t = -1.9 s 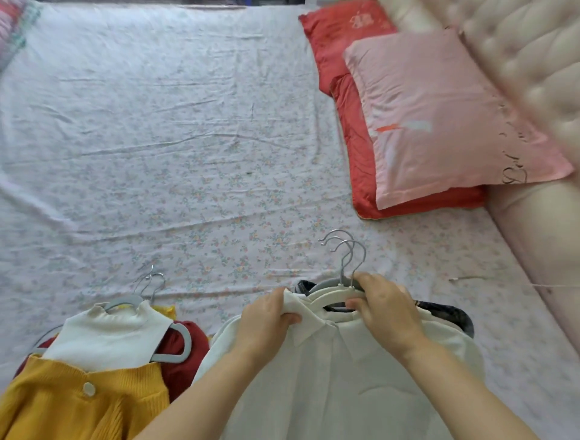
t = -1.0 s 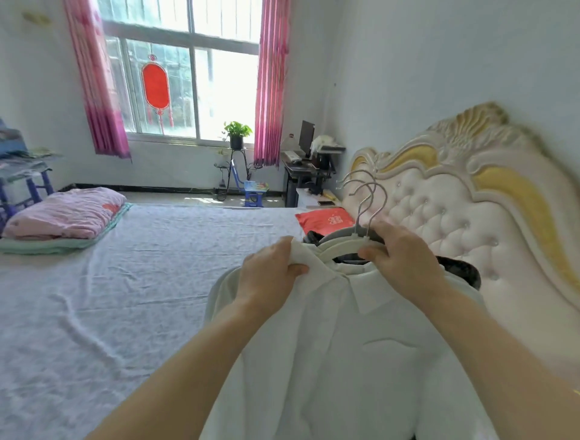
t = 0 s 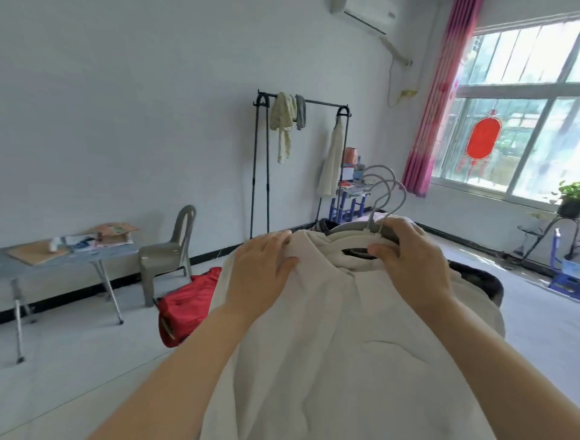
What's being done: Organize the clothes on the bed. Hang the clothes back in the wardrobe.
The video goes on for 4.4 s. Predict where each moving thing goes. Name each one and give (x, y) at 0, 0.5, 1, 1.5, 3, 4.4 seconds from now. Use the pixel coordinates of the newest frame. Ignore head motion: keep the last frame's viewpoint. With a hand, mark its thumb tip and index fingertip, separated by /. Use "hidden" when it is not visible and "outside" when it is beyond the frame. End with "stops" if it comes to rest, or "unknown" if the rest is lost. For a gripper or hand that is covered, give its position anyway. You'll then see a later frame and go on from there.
bunch of hanging clothes with white collared shirt on top: (349, 349) (183, 286) (189, 265) (118, 261) (281, 322) (244, 318)
left hand: (292, 256)/(286, 234) (194, 248)/(196, 234) (208, 240)/(212, 233) (158, 232)/(171, 226) (292, 297)/(296, 294) (207, 293)/(215, 288)
right hand: (370, 246)/(376, 225) (236, 246)/(244, 234) (231, 240)/(239, 233) (170, 238)/(178, 227) (314, 308)/(318, 304) (204, 300)/(216, 295)

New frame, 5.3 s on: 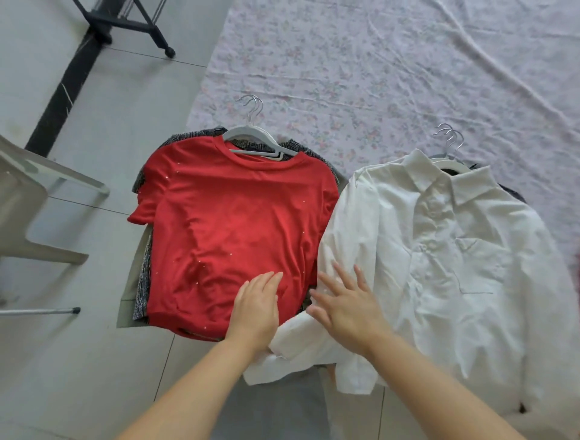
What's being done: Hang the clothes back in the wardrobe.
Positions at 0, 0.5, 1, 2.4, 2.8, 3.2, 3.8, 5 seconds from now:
bunch of hanging clothes with white collared shirt on top: (435, 272) (440, 280) (460, 288) (360, 170) (360, 170) (360, 170) (360, 170) hidden
red T-shirt on a gray hanger: (236, 236) (236, 236) (236, 236) (236, 236) (236, 236) (223, 211) outside hidden
left hand: (272, 290)/(278, 264) (301, 311)/(300, 279) (385, 333)/(397, 305) (186, 198)/(193, 174) (208, 164)/(211, 144) (196, 146)/(191, 116) outside unknown
right hand: (305, 306)/(303, 283) (371, 363)/(353, 348) (425, 364)/(418, 336) (235, 208)/(241, 184) (255, 142)/(263, 132) (249, 129)/(252, 117) outside unknown

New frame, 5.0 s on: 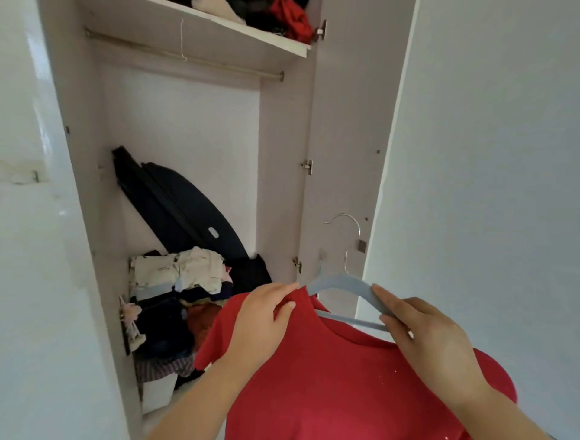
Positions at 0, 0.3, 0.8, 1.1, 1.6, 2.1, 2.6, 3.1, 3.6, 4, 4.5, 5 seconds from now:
red T-shirt on a gray hanger: (340, 386) (307, 297) (277, 215) (261, 182) (266, 140) (275, 128) (271, 131) (270, 138) hidden hidden hidden hidden
left hand: (291, 300)/(300, 282) (266, 243)/(271, 228) (248, 182)/(251, 170) (234, 155)/(235, 145) (227, 117)/(226, 105) (234, 107)/(234, 95) (237, 109)/(237, 98) (209, 145)/(205, 134) (166, 243)/(155, 237) (183, 326)/(161, 335) outside outside
right hand: (386, 324)/(377, 290) (330, 247)/(323, 226) (288, 177)/(281, 165) (271, 152)/(265, 141) (275, 109)/(273, 106) (285, 96)/(281, 93) (282, 103)/(280, 100) (234, 152)/(232, 140) (188, 238)/(178, 229) (182, 302)/(162, 306) (224, 432)/outside outside

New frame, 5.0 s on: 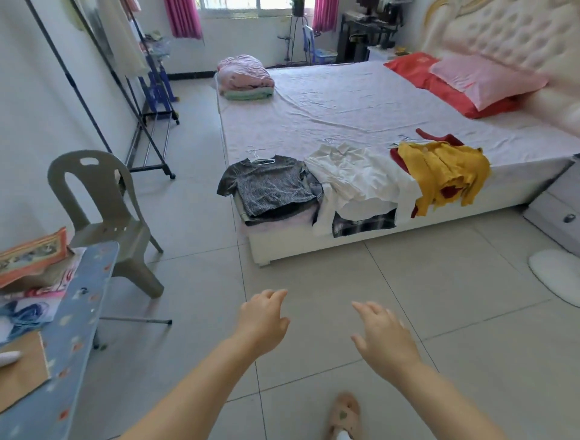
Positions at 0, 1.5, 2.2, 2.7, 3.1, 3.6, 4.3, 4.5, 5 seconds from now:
dark gray speckled T-shirt on a white hanger: (272, 186) (272, 186) (274, 190) (271, 163) (275, 131) (329, 145) outside hidden hidden
left hand: (289, 310)/(286, 282) (257, 142)/(251, 141) (254, 155)/(249, 154) (249, 133)/(244, 128) (262, 112)/(263, 102) (342, 87)/(348, 82) outside unknown
right hand: (349, 325)/(351, 294) (276, 143)/(274, 140) (265, 156)/(265, 158) (267, 129)/(266, 127) (279, 100)/(279, 94) (348, 120)/(361, 100) unknown

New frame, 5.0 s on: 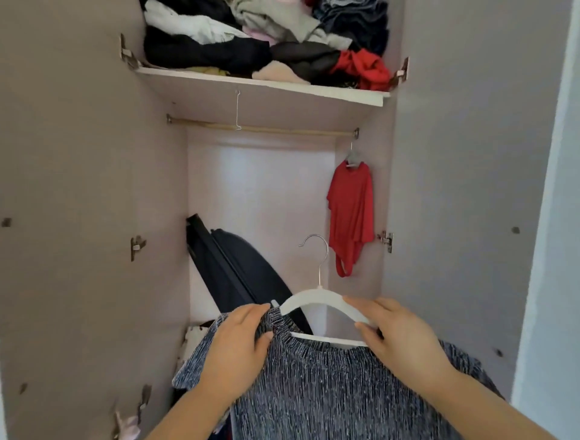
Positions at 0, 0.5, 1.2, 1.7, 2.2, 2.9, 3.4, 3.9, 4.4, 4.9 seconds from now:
dark gray speckled T-shirt on a white hanger: (326, 399) (323, 277) (333, 209) (341, 191) (337, 195) (324, 211) hidden hidden hidden hidden
left hand: (272, 325)/(269, 295) (290, 243)/(291, 229) (282, 196)/(282, 183) (289, 185)/(288, 173) (290, 191)/(290, 180) (264, 251)/(262, 241) (218, 353)/(208, 346) outside unknown
right hand: (357, 322)/(339, 293) (342, 241)/(334, 225) (342, 176)/(336, 167) (347, 152)/(347, 150) (344, 158)/(342, 156) (283, 255)/(282, 245) (232, 341)/(222, 333) outside unknown

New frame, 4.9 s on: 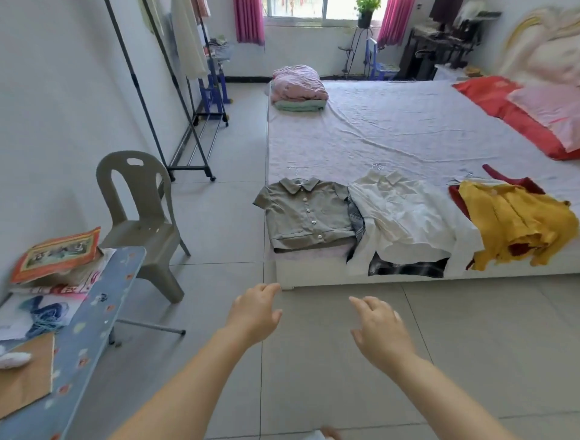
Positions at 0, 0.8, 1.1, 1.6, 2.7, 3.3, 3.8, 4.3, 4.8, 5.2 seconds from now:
olive buttoned short-sleeve shirt on a white hanger: (308, 214) (308, 214) (308, 214) (308, 219) (308, 186) (347, 171) (479, 348) outside hidden hidden
left hand: (281, 304)/(278, 278) (288, 174)/(286, 167) (284, 156)/(282, 150) (285, 164)/(281, 160) (286, 135)/(283, 130) (340, 111)/(347, 104) (525, 206)/(560, 197) unknown
right hand: (352, 320)/(350, 288) (324, 174)/(323, 165) (315, 158)/(312, 153) (307, 168)/(304, 168) (312, 147)/(312, 139) (368, 131)/(373, 121) (541, 299)/outside unknown

